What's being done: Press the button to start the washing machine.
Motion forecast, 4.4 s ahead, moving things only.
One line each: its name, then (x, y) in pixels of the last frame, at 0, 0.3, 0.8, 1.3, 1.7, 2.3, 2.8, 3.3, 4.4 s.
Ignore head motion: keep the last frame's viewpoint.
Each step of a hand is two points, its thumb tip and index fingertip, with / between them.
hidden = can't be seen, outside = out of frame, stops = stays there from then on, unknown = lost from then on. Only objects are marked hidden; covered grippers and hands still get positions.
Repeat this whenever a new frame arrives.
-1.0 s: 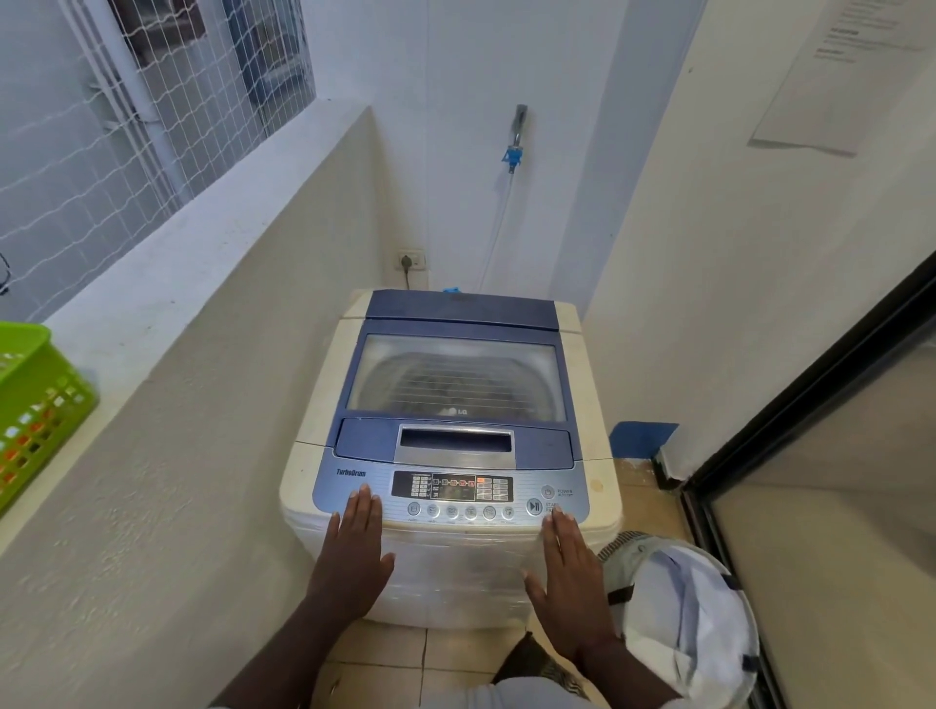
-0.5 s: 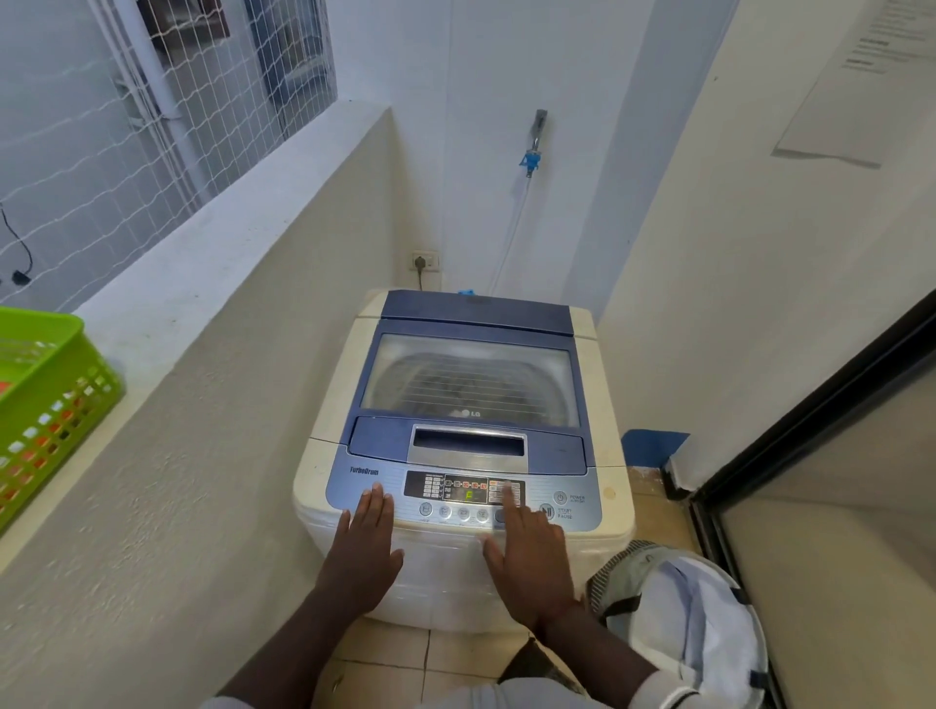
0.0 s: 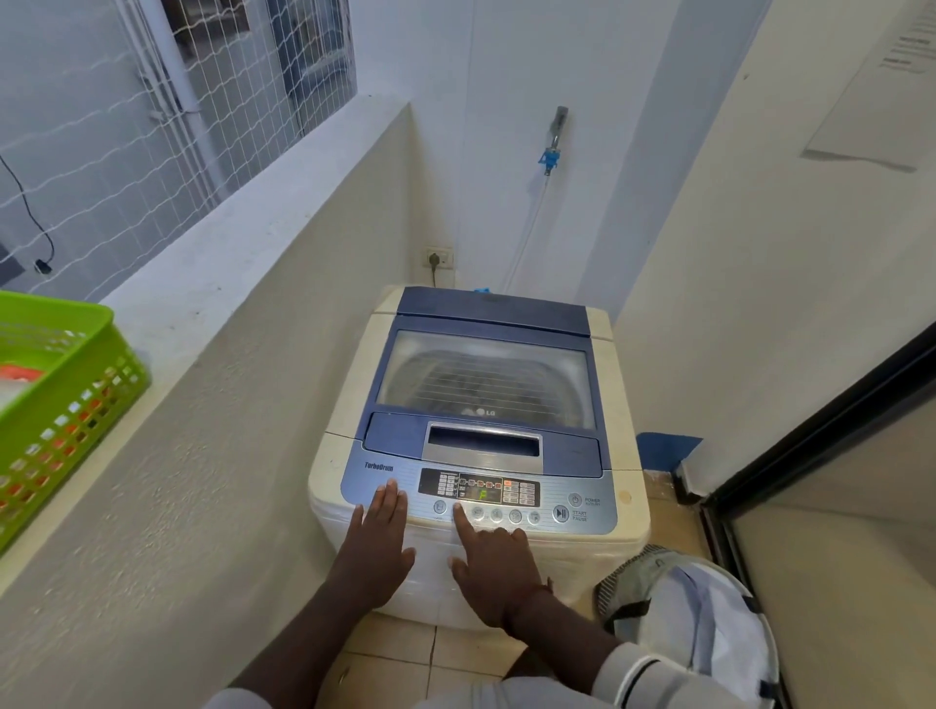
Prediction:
left hand: (419, 540)/(404, 486) (420, 540)/(404, 486) (418, 541)/(403, 487) (418, 545)/(403, 492) (420, 541)/(405, 488) (421, 543)/(405, 488) (417, 559)/(401, 502) (412, 582)/(397, 521) (431, 531)/(402, 503)
right hand: (451, 551)/(461, 497) (447, 553)/(460, 499) (452, 567)/(458, 501) (547, 573)/(568, 515) (549, 561)/(566, 513) (545, 562)/(566, 511) (560, 582)/(563, 525) (547, 592)/(579, 516) (547, 624)/(564, 544)

